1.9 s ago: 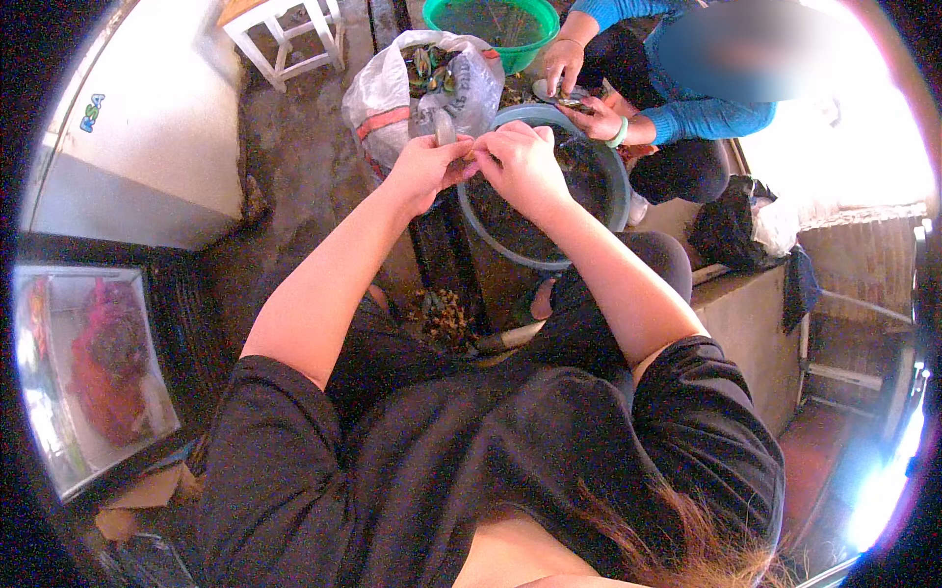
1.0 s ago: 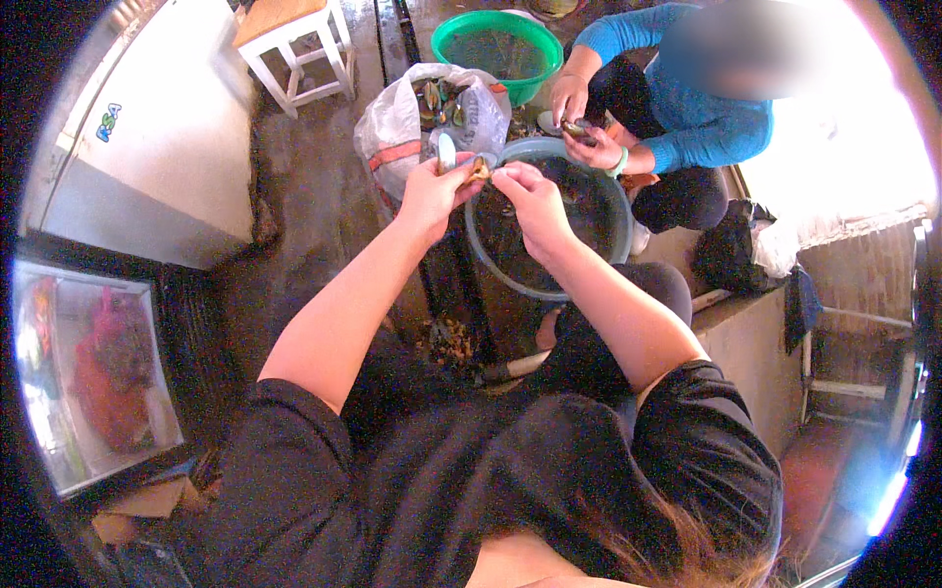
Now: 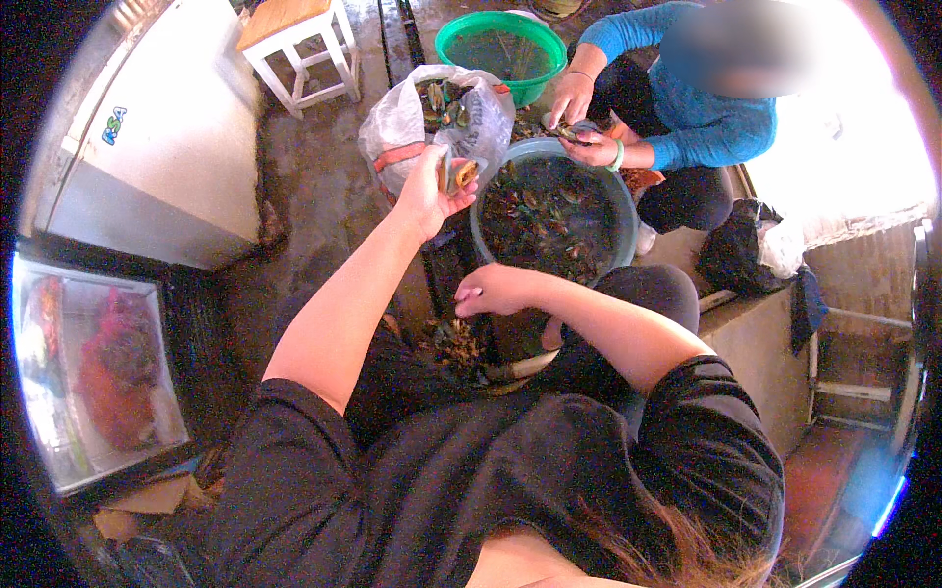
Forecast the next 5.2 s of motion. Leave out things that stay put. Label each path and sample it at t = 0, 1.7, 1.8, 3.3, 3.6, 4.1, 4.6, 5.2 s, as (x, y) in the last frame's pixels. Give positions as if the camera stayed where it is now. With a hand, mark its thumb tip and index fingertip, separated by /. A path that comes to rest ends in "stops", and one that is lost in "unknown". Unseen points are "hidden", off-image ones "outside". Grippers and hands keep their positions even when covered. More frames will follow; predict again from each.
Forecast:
green mussel: hidden hidden hidden (496, 198) (497, 201) (485, 201) (492, 177) (496, 170)
left hand: (448, 153)/(465, 162) (454, 166)/(453, 162) (463, 167)/(462, 164) (483, 215)/(499, 185) (490, 218)/(499, 192) (490, 209)/(491, 195) (492, 186)/(485, 176) (496, 181)/(494, 174)
right hand: (461, 300)/(464, 299) (529, 253)/(525, 247) (534, 250)/(530, 245) (527, 196)/(523, 191) (518, 206)/(520, 195) (509, 207)/(513, 202) (508, 188)/(518, 186) (508, 177)/(510, 172)

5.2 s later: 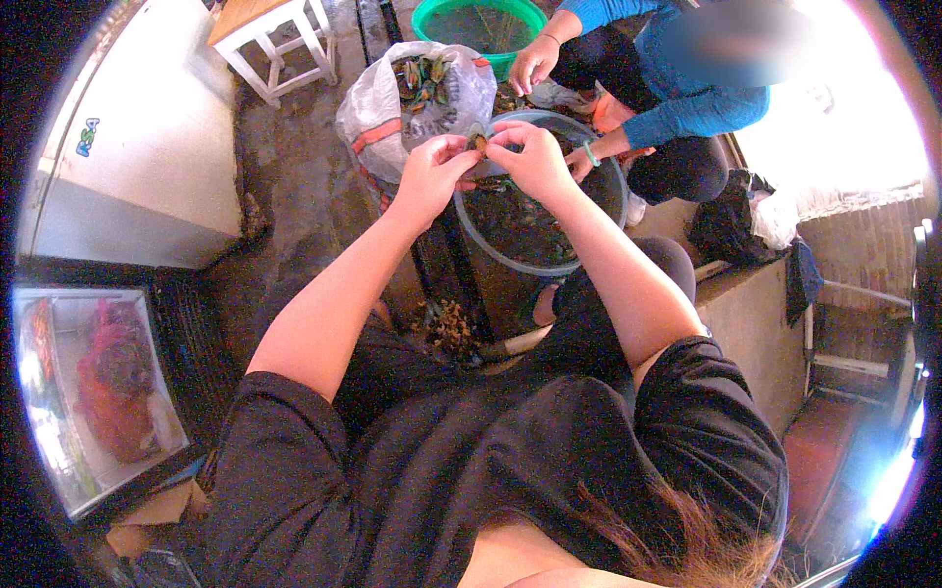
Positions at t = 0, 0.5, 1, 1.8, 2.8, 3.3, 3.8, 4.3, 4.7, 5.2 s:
white plastic sack with red stripe: (415, 106) (415, 106) (415, 106) (415, 106) (415, 106) (415, 106) (415, 110) (397, 110) (413, 107) (419, 109)
green mussel: (477, 144) (470, 152) (467, 141) (454, 148) (440, 151) (446, 185) hidden hidden hidden hidden
left hand: (477, 155)/(475, 148) (470, 165)/(467, 148) (470, 150)/(475, 144) (455, 140)/(459, 147) (441, 139)/(450, 136) (459, 175)/(460, 176) (409, 116)/(413, 118) (416, 178)/(407, 160) (377, 132)/(372, 125) (460, 165)/(452, 160)
right hand: (489, 150)/(492, 145) (488, 161)/(491, 153) (484, 144)/(485, 143) (471, 147)/(468, 153) (507, 132)/(500, 134) (487, 247)/(483, 245) (489, 244)/(491, 231) (546, 190)/(548, 188) (551, 232)/(550, 226) (536, 226)/(537, 205)

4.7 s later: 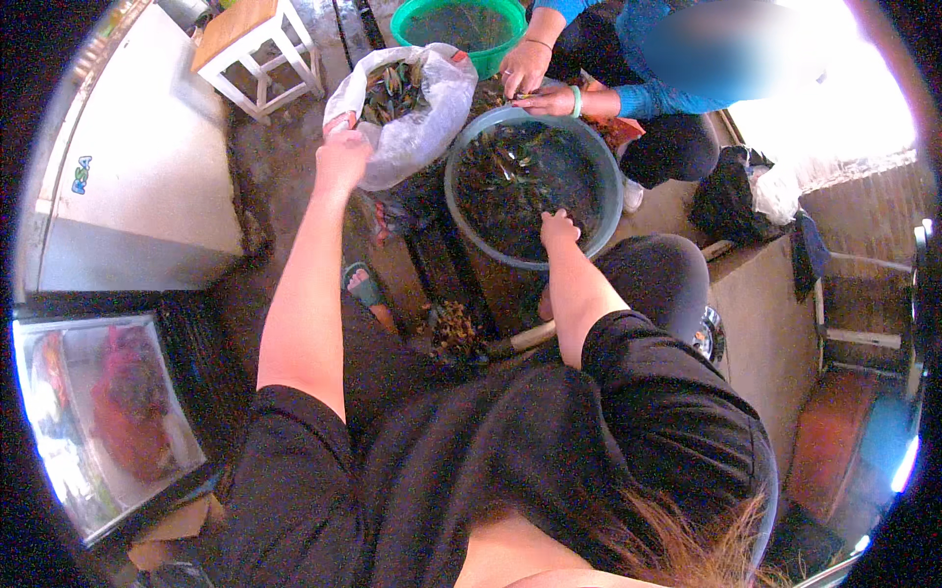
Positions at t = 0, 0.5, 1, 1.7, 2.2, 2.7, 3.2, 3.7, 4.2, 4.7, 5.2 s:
green mussel: hidden hidden (516, 169) (489, 157) (494, 163) (481, 170) (476, 153) (466, 162) (455, 162) (440, 157) (437, 151)
left hand: (368, 141)/(362, 135) (450, 167)/(442, 163) (512, 169)/(511, 170) (482, 162)/(487, 144) (465, 190)/(465, 164) (487, 192)/(479, 181) (481, 166)/(483, 161) (469, 172)/(467, 162) (459, 143)/(468, 153) (440, 133)/(448, 140) (430, 136)/(441, 140)
right hand: (552, 226)/(551, 220) (536, 221)/(535, 200) (510, 193)/(521, 170) (487, 155)/(487, 155) (513, 172)/(504, 163) (488, 160)/(501, 156) (490, 160)/(494, 151) (483, 172)/(484, 161) (474, 162)/(475, 154) (465, 161)/(470, 157) (467, 246)/(470, 243)

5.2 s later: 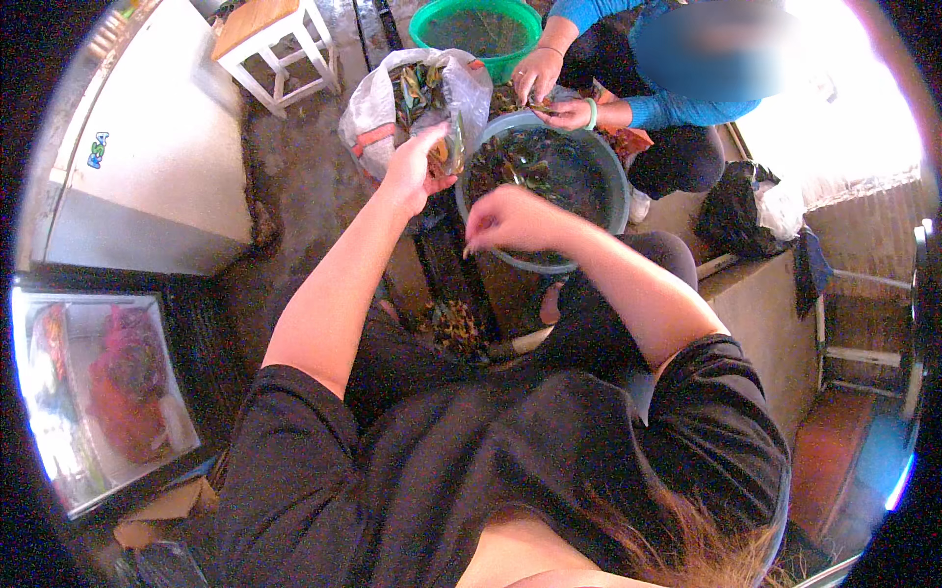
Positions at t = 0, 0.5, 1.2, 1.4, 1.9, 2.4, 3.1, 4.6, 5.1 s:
green mussel: (446, 150) (480, 178) hidden hidden hidden hidden hidden hidden hidden
green mussel: hidden hidden hidden hidden hidden (515, 168) (493, 166) (471, 182) (472, 178)
left hand: (440, 135)/(450, 139) (467, 162)/(476, 185) (407, 157)/(394, 159) (383, 127)/(381, 126) (423, 155)/(411, 150) (491, 185)/(490, 163) (493, 178)/(482, 151) (457, 151)/(473, 160) (462, 148)/(478, 156)
right hand: (472, 242)/(475, 241) (468, 201)/(479, 192) (544, 199)/(551, 196) (539, 239)/(547, 230) (511, 236)/(518, 226) (518, 169)/(517, 165) (497, 159)/(500, 171) (481, 172)/(479, 164) (487, 173)/(481, 158)

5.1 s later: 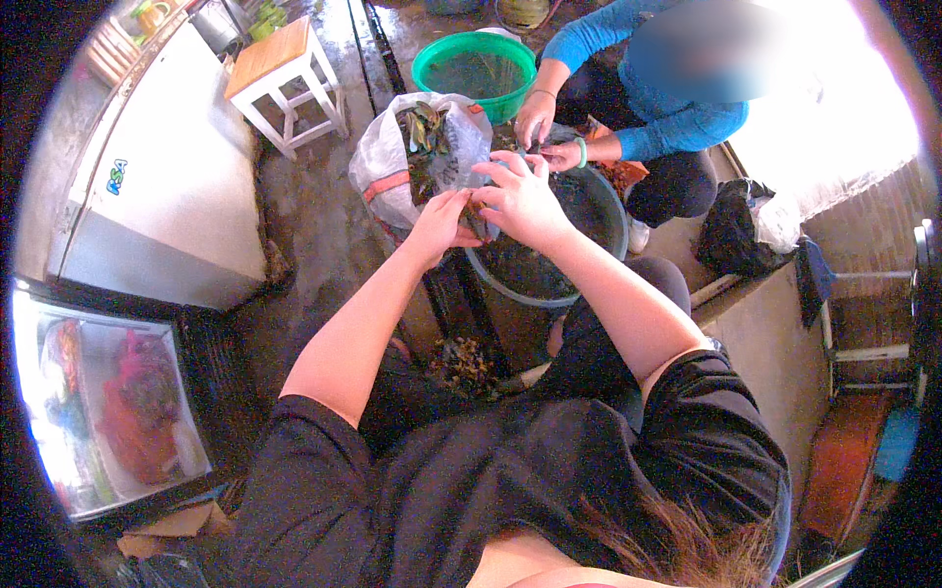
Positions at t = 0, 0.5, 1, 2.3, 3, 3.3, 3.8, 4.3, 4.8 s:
green mussel: (474, 218) (474, 210) (477, 204) (467, 216) (468, 209) (466, 205) (462, 203) (462, 203) (456, 198)

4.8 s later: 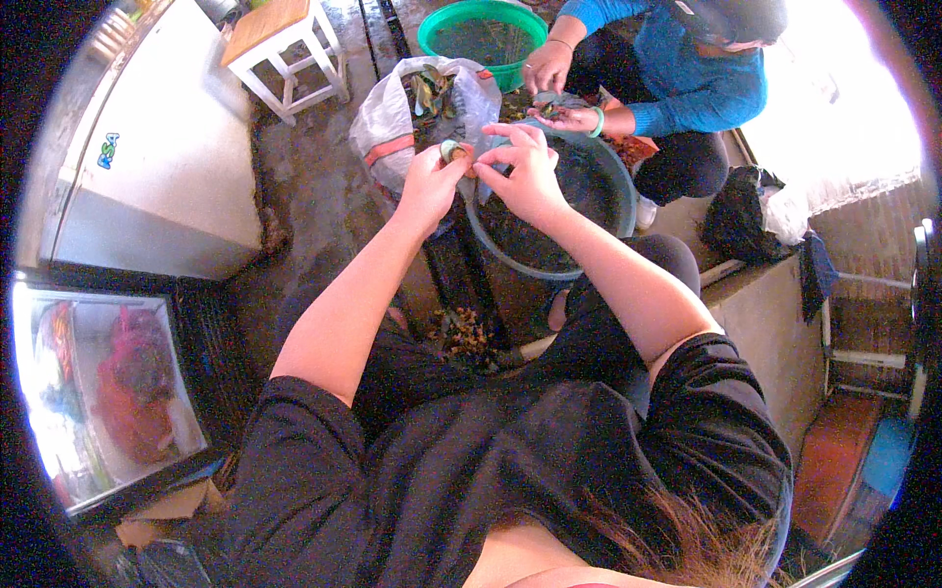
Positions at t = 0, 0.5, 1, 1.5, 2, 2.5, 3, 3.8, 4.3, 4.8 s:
green mussel: (467, 163) (467, 157) (469, 162) (468, 165) (444, 184) hidden hidden hidden hidden hidden
left hand: (471, 156)/(474, 154) (467, 147)/(475, 144) (472, 167)/(473, 155) (462, 165)/(465, 159) (449, 159)/(459, 169) (464, 173)/(456, 171) (381, 139)/(375, 142) (431, 179)/(413, 174) (440, 180)/(423, 172) (449, 186)/(432, 181)
right hand: (481, 171)/(487, 165) (486, 158)/(485, 156) (490, 166)/(485, 167) (515, 139)/(507, 138) (469, 291)/(475, 273) (480, 202)/(483, 204) (466, 111)/(463, 109) (526, 237)/(524, 221) (499, 232)/(491, 221) (513, 239)/(515, 237)

